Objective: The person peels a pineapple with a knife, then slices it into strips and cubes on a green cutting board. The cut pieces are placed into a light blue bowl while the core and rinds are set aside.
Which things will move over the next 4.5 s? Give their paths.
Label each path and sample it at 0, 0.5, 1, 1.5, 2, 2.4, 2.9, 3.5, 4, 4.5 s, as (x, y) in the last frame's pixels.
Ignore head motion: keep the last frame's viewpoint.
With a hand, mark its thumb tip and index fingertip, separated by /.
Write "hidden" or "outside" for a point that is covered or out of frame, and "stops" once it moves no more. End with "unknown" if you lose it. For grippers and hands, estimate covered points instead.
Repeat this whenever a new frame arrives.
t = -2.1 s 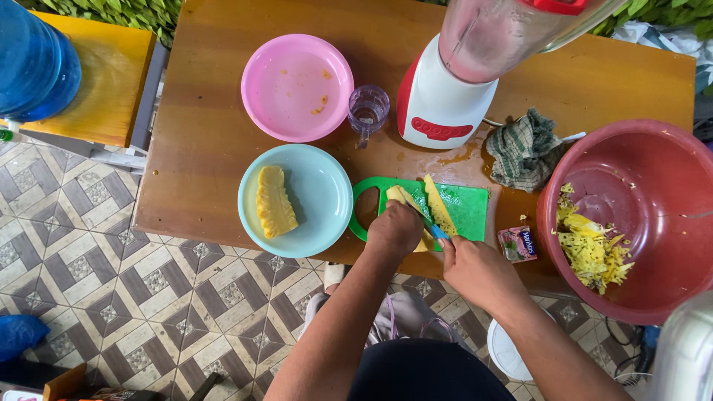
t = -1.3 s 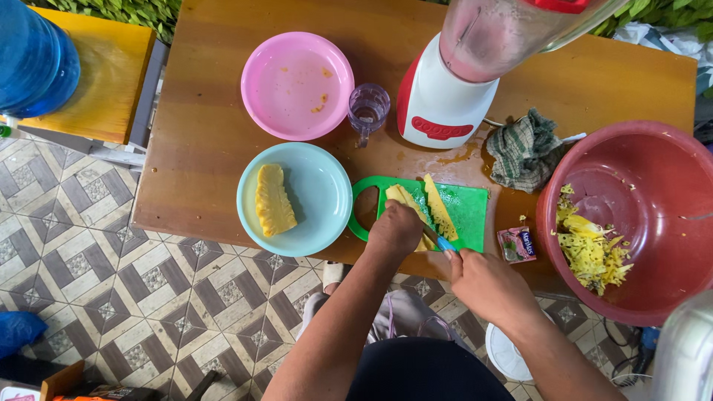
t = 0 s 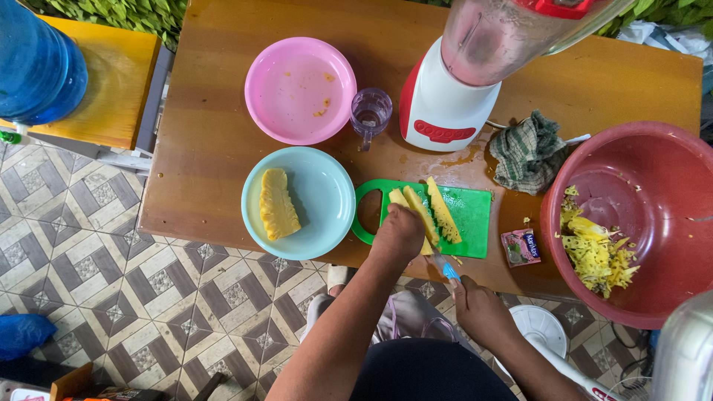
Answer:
knife with blue handle: (443, 265) (440, 263) (442, 257) (438, 251) (420, 241) (410, 237) (402, 236) (408, 246) (414, 264) (419, 262)
thick pineapple strip: (402, 205) (400, 208) (407, 221) (407, 220) (410, 215) (407, 214) (409, 220) stops
left hand: (411, 213)/(396, 216) (408, 223)/(396, 217) (397, 218)/(389, 221) (396, 217)/(387, 220) (395, 209)/(384, 195) (392, 209)/(381, 189) (392, 210)/(383, 194) (391, 210)/(384, 202) stops
right hand: (456, 283)/(460, 289) (455, 284)/(460, 290) (451, 274)/(459, 289) (446, 275)/(456, 285) (425, 265)/(436, 275) (412, 261)/(425, 266) (399, 257)/(414, 272) (405, 266)/(418, 283) (413, 286)/(427, 304) (420, 284)/(435, 296)

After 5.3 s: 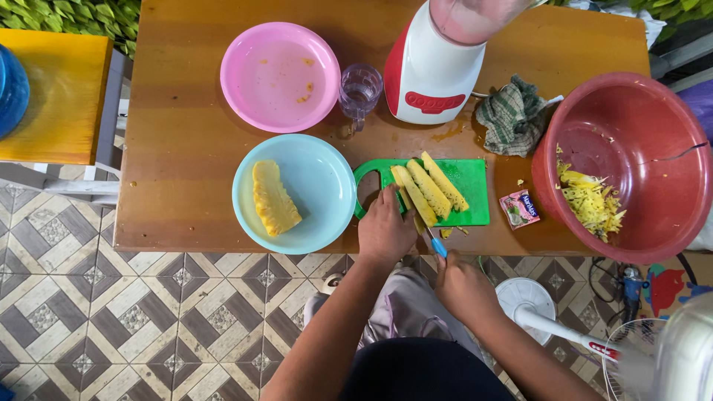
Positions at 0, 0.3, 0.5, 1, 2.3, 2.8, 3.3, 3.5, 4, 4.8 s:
knife with blue handle: (433, 238) (434, 239) (436, 243) (426, 223) (432, 238) (450, 257) (430, 231) (421, 219) (417, 213) (411, 208)
thin pineapple core strip: (407, 200) (406, 202) (403, 202) (405, 197) (405, 198) (405, 202) (395, 200) (395, 195) stops
left hand: (414, 211)/(395, 184) (413, 213)/(397, 187) (410, 215)/(395, 189) (412, 213)/(398, 188) (408, 213)/(391, 187) (417, 215)/(392, 190) (402, 210)/(384, 199) (402, 208)/(386, 203) (399, 209)/(384, 203) (403, 216)/(391, 214)
right hand: (439, 259)/(450, 265) (440, 258)/(450, 263) (442, 263)/(456, 272) (429, 241)/(440, 250) (439, 258)/(452, 268) (462, 273)/(470, 289) (437, 251)/(449, 262) (428, 238)/(440, 248) (422, 231)/(433, 247) (415, 222)/(425, 237)

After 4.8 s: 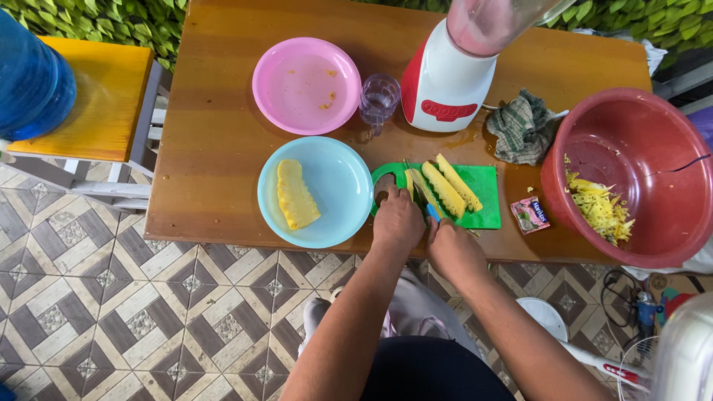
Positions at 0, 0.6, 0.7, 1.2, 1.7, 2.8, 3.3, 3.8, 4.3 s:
knife with blue handle: (428, 206) (438, 233) (434, 225) (437, 227) (468, 209) (493, 204) (497, 214) (500, 183) (486, 181)
thick pineapple strip: (458, 183) (458, 183) (458, 183) (458, 183) (458, 183) (473, 174) stops
thick pineapple strip: (443, 189) (443, 189) (443, 189) (443, 189) (443, 189) (456, 169) (456, 174) (462, 172) (461, 174)
thick pineapple strip: (428, 194) (428, 194) (428, 194) (428, 194) (428, 194) (439, 164) (442, 166) (449, 167) (450, 169)
left hand: (419, 215)/(407, 214) (410, 203)/(401, 202) (410, 204)/(401, 203) (411, 202)/(395, 197) (414, 200)/(397, 197) (472, 187)/(443, 162) (459, 198)/(437, 175) (467, 198)/(441, 178) (475, 192)/(443, 180)
right hand: (432, 218)/(440, 235) (441, 247)/(451, 264) (438, 237)/(447, 258) (444, 242)/(451, 258) (480, 237)/(479, 252) (502, 221)/(506, 220) (509, 233)/(507, 239) (484, 205)/(497, 207) (477, 206)/(476, 202)

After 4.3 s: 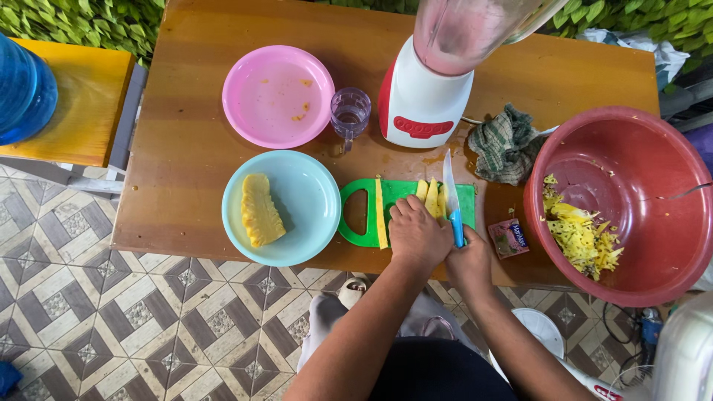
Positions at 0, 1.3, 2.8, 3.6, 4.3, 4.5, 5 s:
knife with blue handle: (455, 209) (469, 214) (307, 193) (364, 212) (474, 266) (481, 272) (470, 267)
thick pineapple strip: (442, 205) (439, 203) (303, 196) (306, 200) (319, 217) stops
thick pineapple strip: (431, 200) (428, 200) (296, 194) (294, 197) (304, 219) stops
thick pineapple strip: (421, 193) (419, 194) (289, 195) (285, 199) (294, 230) stops
thin pineapple core strip: (380, 213) (380, 213) (380, 213) (380, 213) (406, 219) (418, 227) (418, 230)
left hand: (442, 221)/(411, 206) (443, 236)/(405, 209) (303, 223)/(277, 216) (296, 234)/(271, 217) (392, 247)/(393, 226) (401, 246)/(406, 225) (432, 245)/(445, 226)
right hand: (444, 235)/(445, 230) (453, 238)/(449, 235) (307, 223)/(302, 222) (364, 236)/(356, 241) (466, 286)/(463, 292) (474, 292)/(477, 300) (470, 287)/(480, 291)

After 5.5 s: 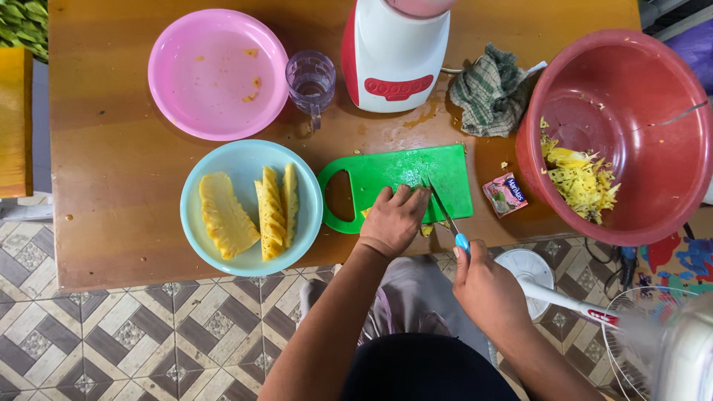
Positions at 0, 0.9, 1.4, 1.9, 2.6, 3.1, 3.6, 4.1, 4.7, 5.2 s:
knife with blue handle: (456, 232) (452, 236) (452, 228) (448, 230) (451, 228) (454, 226) (453, 231) (446, 217) (452, 229) (452, 226)
thin pineapple core strip: (396, 204) (393, 205) (386, 209) (390, 211) (388, 219) (395, 217) (394, 211) (390, 209) stops
left hand: (416, 214)/(426, 188) (413, 212)/(415, 192) (412, 209)/(410, 196) (414, 211)/(410, 193) (413, 208)/(409, 195) (403, 209)/(401, 194) stops
right hand: (457, 251)/(473, 256) (454, 256)/(467, 264) (456, 246)/(468, 254) (451, 250)/(467, 256) (455, 243)/(467, 252) (458, 244)/(469, 251) (457, 249)/(472, 257) (450, 236)/(461, 240) (457, 247)/(472, 255) (457, 245)/(470, 253)

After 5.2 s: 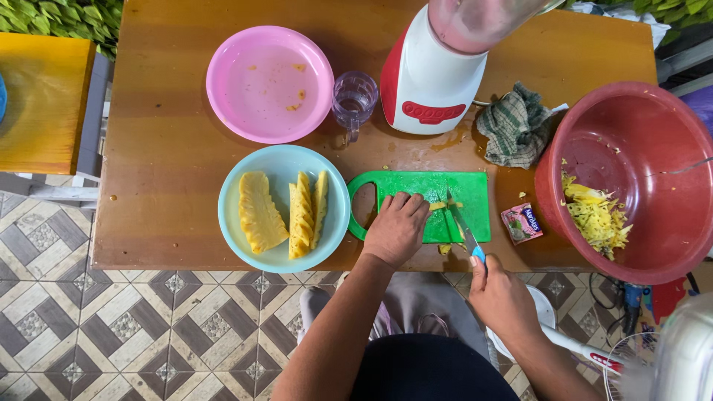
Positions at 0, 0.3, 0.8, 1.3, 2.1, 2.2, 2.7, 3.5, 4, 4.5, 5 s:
knife with blue handle: (471, 243) (468, 244) (462, 237) (466, 244) (464, 242) (463, 241) (459, 234) (461, 239) (450, 230) (460, 239) (451, 237)
thin pineapple core strip: (430, 207) (430, 208) (429, 209) (428, 207) (425, 209) (425, 208) (426, 206) (424, 207) (425, 205) (420, 208) (413, 211)
left hand: (426, 217)/(425, 209) (429, 216)/(425, 211) (428, 217)/(424, 208) (424, 218)/(423, 210) (424, 219)/(421, 208) (423, 218)/(420, 208) (425, 217)/(421, 208) (422, 218)/(419, 211) (422, 218)/(420, 210) (420, 219)/(413, 203) (412, 221)/(409, 209)
right hand: (475, 260)/(486, 270) (472, 261)/(484, 273) (464, 253)/(473, 261) (470, 263)/(483, 273) (467, 259)/(478, 268) (466, 259)/(478, 268) (461, 251)/(471, 260) (464, 255)/(478, 265) (454, 247)/(469, 256) (464, 255)/(475, 263) (454, 251)/(463, 259)

